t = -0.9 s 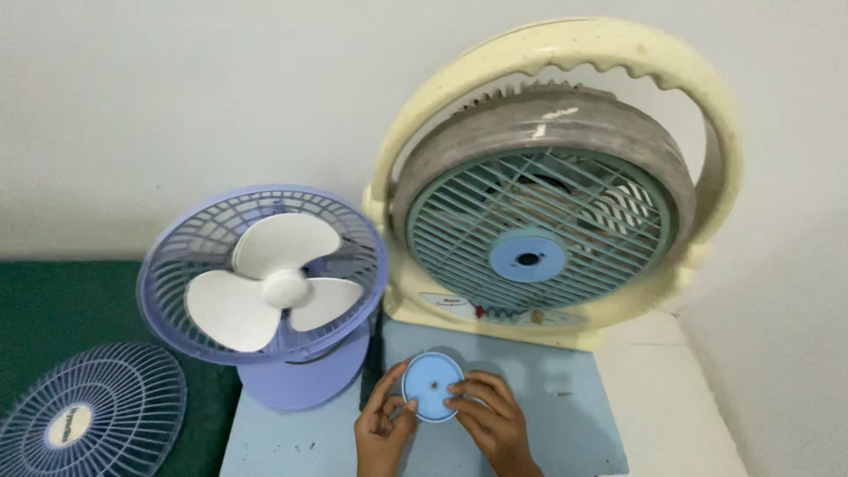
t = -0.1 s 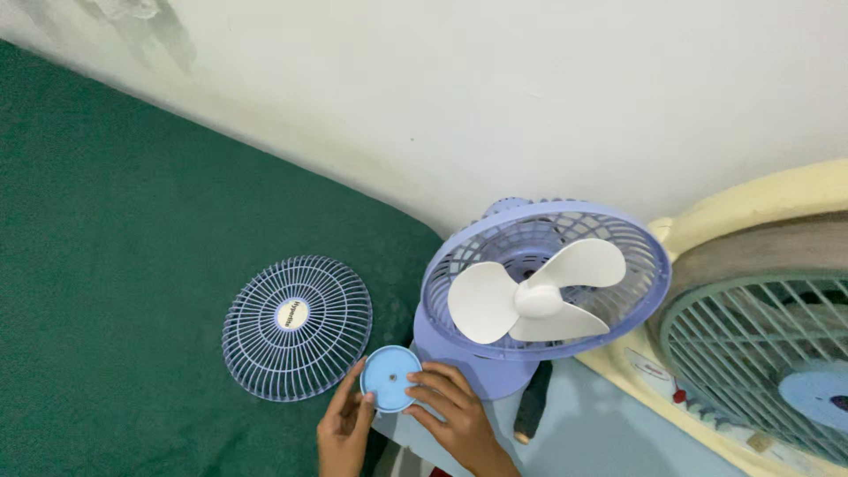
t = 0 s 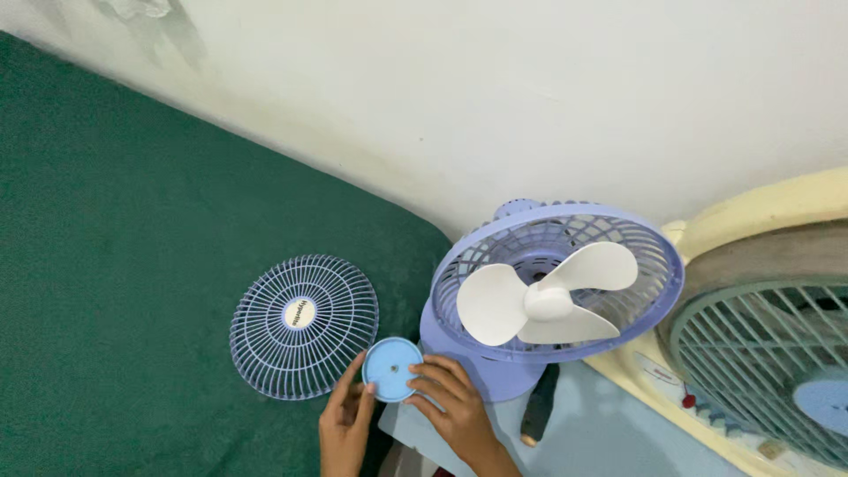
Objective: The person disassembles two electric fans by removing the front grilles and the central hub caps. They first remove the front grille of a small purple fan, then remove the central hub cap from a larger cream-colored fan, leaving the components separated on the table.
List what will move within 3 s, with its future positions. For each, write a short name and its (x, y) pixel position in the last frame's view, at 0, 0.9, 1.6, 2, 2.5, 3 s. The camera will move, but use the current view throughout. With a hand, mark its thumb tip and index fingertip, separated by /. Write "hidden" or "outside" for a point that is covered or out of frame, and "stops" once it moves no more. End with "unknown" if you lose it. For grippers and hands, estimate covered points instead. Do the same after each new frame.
round light blue hub cap: (394, 370) (368, 251) (377, 253) stops
left hand: (374, 388)/(360, 359) (352, 255)/(345, 238) (345, 253)/(338, 254) (412, 376)/(409, 385) (684, 467)/(694, 429) outside
right hand: (409, 404)/(412, 384) (372, 277)/(375, 266) (382, 289)/(382, 267) (448, 405)/(445, 388) outside/(747, 460) outside

